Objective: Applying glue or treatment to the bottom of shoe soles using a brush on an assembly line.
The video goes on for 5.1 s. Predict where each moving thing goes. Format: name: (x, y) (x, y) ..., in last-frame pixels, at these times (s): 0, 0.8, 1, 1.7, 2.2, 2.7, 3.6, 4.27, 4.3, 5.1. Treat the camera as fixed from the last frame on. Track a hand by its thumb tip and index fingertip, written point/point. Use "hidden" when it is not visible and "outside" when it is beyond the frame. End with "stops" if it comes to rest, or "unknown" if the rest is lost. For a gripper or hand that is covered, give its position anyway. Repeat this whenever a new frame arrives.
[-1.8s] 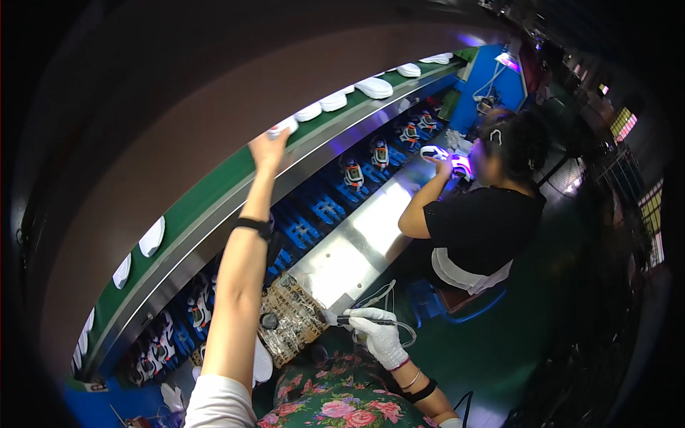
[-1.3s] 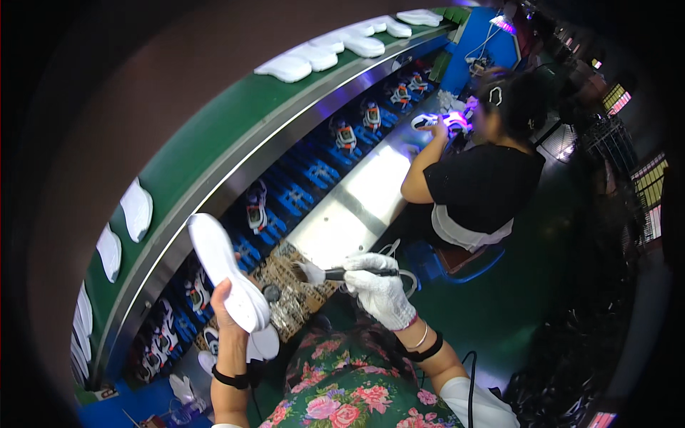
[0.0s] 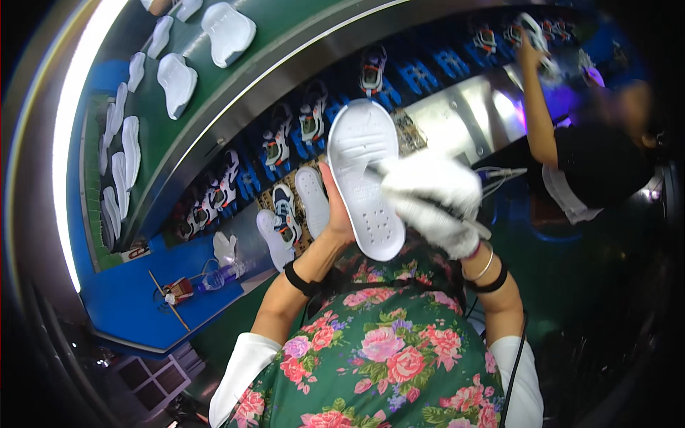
black-handled glue brush: (394, 177) (371, 195) (376, 206) (375, 212) (417, 174) (409, 180) (378, 178) (375, 210) (376, 208) (388, 213)
white shoe sole: (365, 180) (350, 158) (343, 156) (371, 152) (393, 170) (376, 165) (375, 158) (357, 139) (356, 137) (375, 137)
left hand: (311, 166)/(383, 152) (297, 149)/(373, 142) (290, 145)/(367, 138) (324, 114)/(394, 133) (383, 166)/(404, 162) (341, 172)/(388, 156) (347, 159)/(399, 144) (321, 143)/(393, 127) (319, 143)/(391, 125) (322, 135)/(389, 120)
right hand: (395, 198)/(388, 182) (383, 232)/(377, 222) (388, 239)/(381, 229) (390, 239)/(383, 233) (431, 183)/(429, 173) (422, 196)/(424, 186) (401, 195)/(394, 183) (397, 233)/(390, 218) (399, 224)/(394, 209) (407, 238)/(402, 230)

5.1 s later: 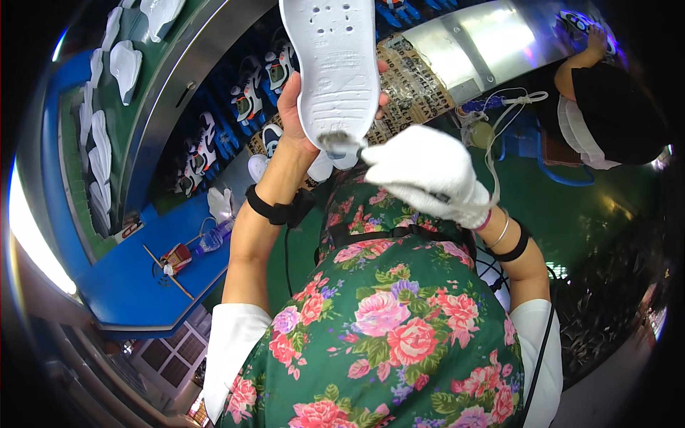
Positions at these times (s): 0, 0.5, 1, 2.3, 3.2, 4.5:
black-handled glue brush: (364, 153) (367, 157) (392, 114) (492, 101) (454, 63) (397, 53)
white shoe sole: (336, 64) (364, 65) (365, 60) outside stops
white shoe sole: hidden hidden hidden hidden (406, 77) (369, 62)
left hand: (277, 73)/(361, 47) (304, 58)/(382, 51) (317, 56)/(384, 50) unknown
right hand: (390, 181)/(382, 172) (392, 187)/(378, 181) (412, 124)/(409, 108) (501, 109)/(498, 97) (475, 86)/(478, 70) (423, 92)/(418, 72)

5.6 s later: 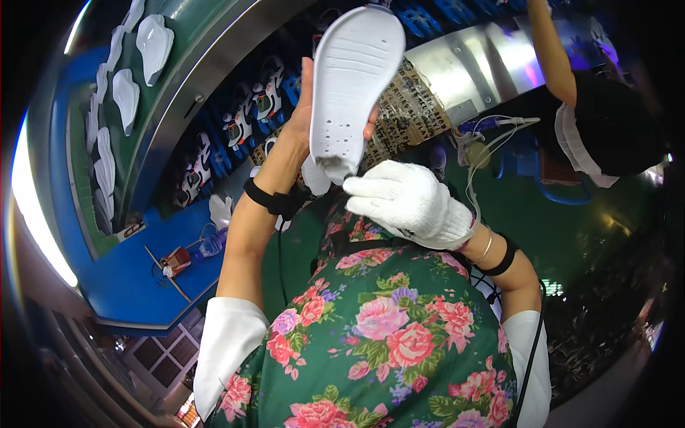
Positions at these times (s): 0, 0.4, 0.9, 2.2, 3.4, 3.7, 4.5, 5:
black-handled glue brush: (351, 182) (400, 134) (411, 133) (414, 86) (421, 158) (405, 177) (432, 133) (463, 135)
white shoe sole: (351, 91) (362, 106) (381, 117) (369, 91) (389, 70) (401, 69) (407, 70) (400, 57)
left hand: (290, 64)/(378, 76) (349, 89)/(388, 92) (318, 101)/(380, 90) (324, 95)/(388, 83) (331, 61)/(409, 52) (337, 63)/(421, 57) (363, 56)/(421, 62) (344, 60)/(415, 57)
right hand: (374, 210)/(358, 203) (415, 150)/(413, 135) (424, 156)/(425, 145) (433, 131)/(428, 110) (425, 177)/(425, 164) (429, 196)/(427, 186) (449, 144)/(447, 129) (480, 148)/(482, 133)

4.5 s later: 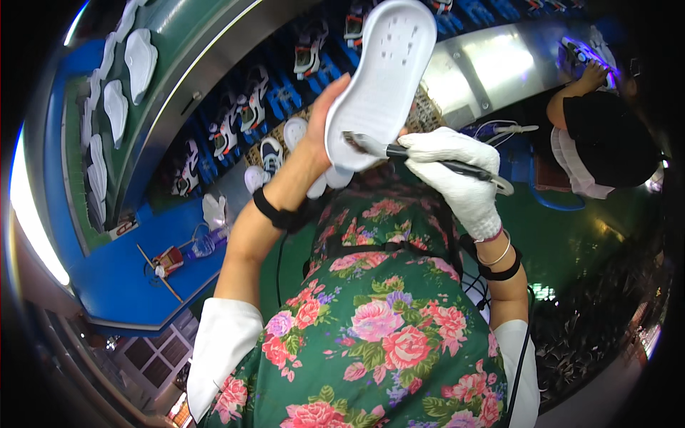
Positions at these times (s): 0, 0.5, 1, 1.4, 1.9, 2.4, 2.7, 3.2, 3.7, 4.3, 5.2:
black-handled glue brush: (397, 152) (423, 157) (459, 126) (473, 134) (507, 129) (491, 130) (470, 115) (452, 76) (424, 42) (390, 101) (465, 146)
white shoe sole: (380, 86) (370, 75) outside stops
white shoe sole: hidden outside outside outside hidden hidden outside (390, 109) (405, 102) (379, 108) (416, 78)
left hand: (338, 72)/(396, 77) (313, 81)/(388, 73) outside outside unknown
right hand: (414, 163)/(412, 149) (442, 169)/(443, 155) (470, 138)/(469, 127) (481, 142)/(479, 132) (514, 137)/(511, 128) (500, 136)/(497, 127) (480, 117)/(477, 107) (472, 96)/(466, 74) (439, 95)/(430, 65) (414, 130)/(409, 111) (473, 184)/(475, 173)

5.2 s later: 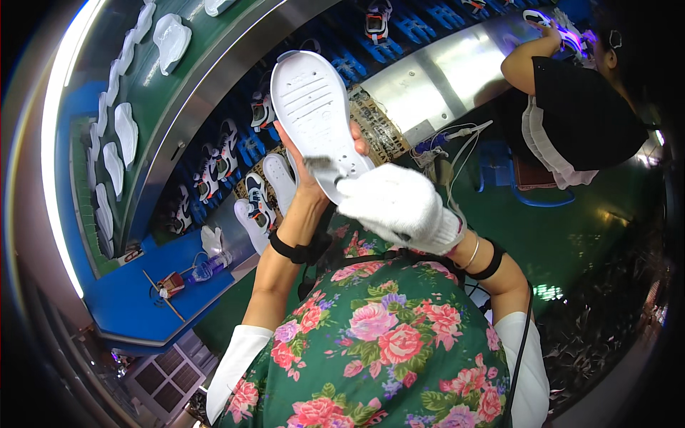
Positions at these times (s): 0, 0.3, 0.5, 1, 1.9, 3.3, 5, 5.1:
black-handled glue brush: (342, 182) (361, 185) (361, 214) (367, 204) (377, 125) (358, 123) (396, 127) (392, 129)
white shoe sole: (319, 125) (329, 126) (331, 129) (355, 131) (344, 121) (341, 87) (372, 76) (376, 81)
left hand: (271, 128)/(349, 111) (276, 122)/(349, 103) (279, 116)/(354, 104) (312, 99)/(376, 120) (305, 132)/(354, 112) (307, 95)/(366, 75) (309, 66)/(388, 65) (337, 62)/(394, 69)
right hand: (361, 211)/(347, 204) (380, 214)/(369, 206) (386, 234)/(377, 224) (384, 216)/(377, 209) (389, 149)/(386, 131) (377, 147)/(370, 133) (416, 145)/(411, 134) (415, 156)/(407, 144)

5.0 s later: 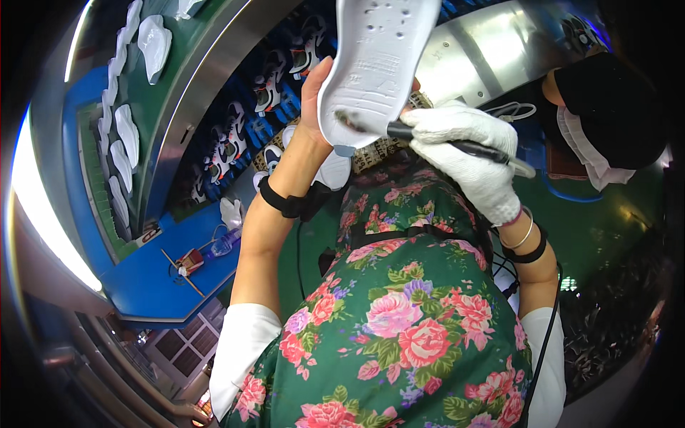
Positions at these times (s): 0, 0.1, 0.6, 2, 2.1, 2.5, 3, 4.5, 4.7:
black-handled glue brush: (399, 131) (395, 133) (386, 166) (445, 171) (465, 158) (514, 125) (519, 130) (511, 116) (510, 114)
white shoe sole: (375, 64) (382, 67) (403, 69) (410, 38) (409, 36) (417, 41) outside outside outside
left hand: (297, 56)/(395, 50) (334, 46)/(404, 51) (343, 42)/(417, 56) (365, 24)/(432, 30) (364, 23)/(433, 29) (376, 15)/(432, 27) outside unknown
right hand: (423, 152)/(417, 141) (421, 165)/(411, 153) (412, 182)/(406, 170) (460, 177)/(459, 164) (481, 166)/(480, 153) (540, 132)/(535, 118) (537, 137)/(538, 127) (522, 126)/(521, 116) (519, 125)/(516, 113)

